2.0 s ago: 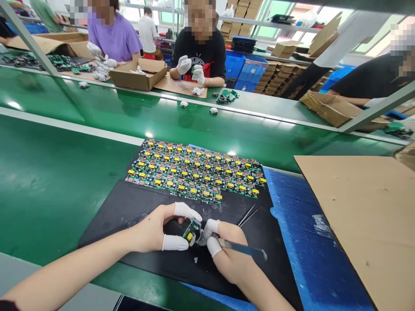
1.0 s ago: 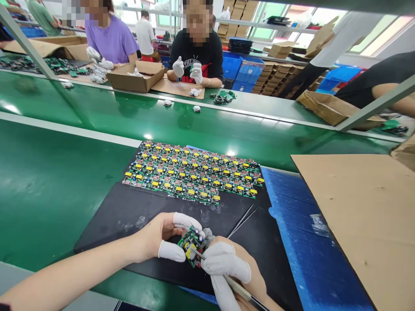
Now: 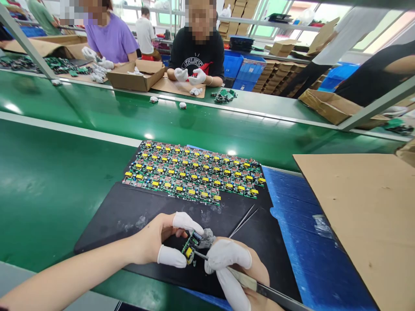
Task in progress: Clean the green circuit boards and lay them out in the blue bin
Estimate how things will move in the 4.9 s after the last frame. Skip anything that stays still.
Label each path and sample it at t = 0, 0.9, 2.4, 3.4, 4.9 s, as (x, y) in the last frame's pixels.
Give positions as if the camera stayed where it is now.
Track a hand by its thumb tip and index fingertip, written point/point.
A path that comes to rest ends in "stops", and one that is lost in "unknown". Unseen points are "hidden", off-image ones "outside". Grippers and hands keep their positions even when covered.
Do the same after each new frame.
left hand: (184, 265)/(203, 235) (186, 266)/(200, 239) (187, 273)/(203, 238) (185, 268)/(202, 237) (189, 266)/(200, 233)

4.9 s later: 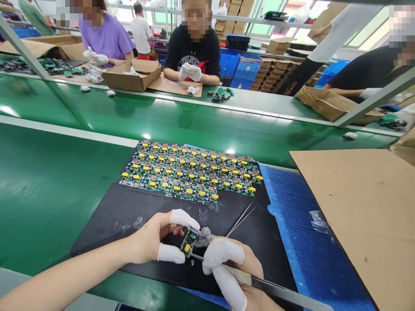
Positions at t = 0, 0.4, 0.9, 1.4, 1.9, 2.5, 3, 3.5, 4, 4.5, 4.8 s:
green circuit board with yellow transformer: (189, 243) (189, 243) (190, 247) (191, 249) (191, 257) (190, 260) (191, 261) (191, 261) (190, 264) stops
flat metal scraper with taped grip: (250, 280) (247, 280) (243, 275) (240, 253) (235, 252) (233, 250) (231, 246) (230, 252) (228, 248) stops
left hand: (186, 266)/(198, 232) (186, 265)/(198, 231) (181, 258)/(198, 228) (184, 250)/(202, 234) (182, 254)/(202, 238) (183, 260)/(204, 245) (180, 263)/(202, 244) (181, 262)/(201, 242) (180, 267)/(201, 245) (180, 269)/(197, 246) (181, 268)/(196, 245)
right hand: (212, 261)/(208, 272) (212, 260)/(204, 272) (215, 260)/(206, 262) (210, 246)/(203, 245) (210, 254)/(203, 248) (210, 261)/(207, 255) (215, 254)/(209, 250) (213, 258)/(208, 253) (215, 262)/(211, 258) (211, 259)/(209, 257) (210, 256)/(207, 254)

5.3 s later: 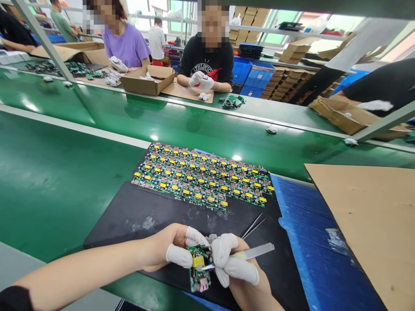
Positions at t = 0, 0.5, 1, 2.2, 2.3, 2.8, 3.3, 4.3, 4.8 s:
green circuit board with yellow transformer: (200, 268) (197, 248) (188, 265) (187, 308) (188, 306) (179, 305) (181, 303) (170, 308) outside
flat metal scraper with taped grip: (241, 257) (240, 246) (261, 263) (258, 274) stops
left hand: (193, 272)/(206, 251) (192, 248)/(203, 233) (186, 281)/(188, 234) outside outside (165, 297)/(171, 298) (163, 295)/(174, 309) outside/(170, 270) outside/(171, 274)
right hand: (224, 266)/(219, 262) (229, 249)/(227, 250) (274, 241)/(251, 224) (201, 306)/outside (202, 300)/outside (200, 299)/(187, 309) (198, 296)/outside (215, 245)/(215, 232) (214, 263)/(212, 236)

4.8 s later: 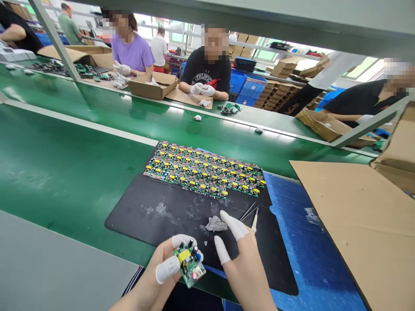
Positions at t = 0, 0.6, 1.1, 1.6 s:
green circuit board with yellow transformer: (189, 263) (176, 238) (186, 246) (193, 256)
thin metal tweezers: (248, 211) (248, 211) (248, 211) (246, 220)
left hand: (178, 258)/(189, 237) (168, 230)/(177, 228) (176, 237)/(183, 239) (183, 246)/(189, 249)
right hand: (220, 235)/(218, 213) (218, 241)/(210, 234) (226, 226)/(221, 222) (249, 222)/(233, 212)

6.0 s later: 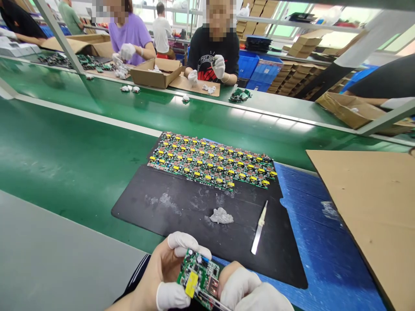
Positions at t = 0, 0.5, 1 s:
green circuit board with yellow transformer: (200, 278) (200, 277) (196, 266)
left hand: (187, 304)/(193, 246) (190, 302)/(193, 246) (188, 286)/(191, 239)

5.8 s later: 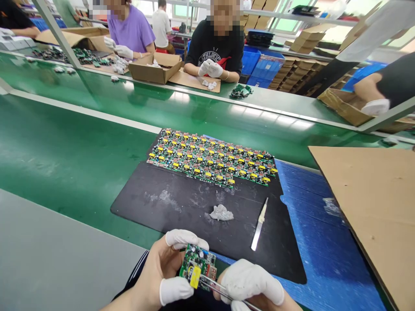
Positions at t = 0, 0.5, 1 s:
green circuit board with yellow transformer: (198, 269) (198, 268) (195, 259)
thin metal tweezers: (230, 295) (233, 297) (262, 248)
left hand: (190, 294)/(193, 241) (190, 293)/(194, 240) (191, 276)/(192, 234)
right hand: (234, 296)/(212, 304) (250, 300)/outside (235, 222)/(232, 222)

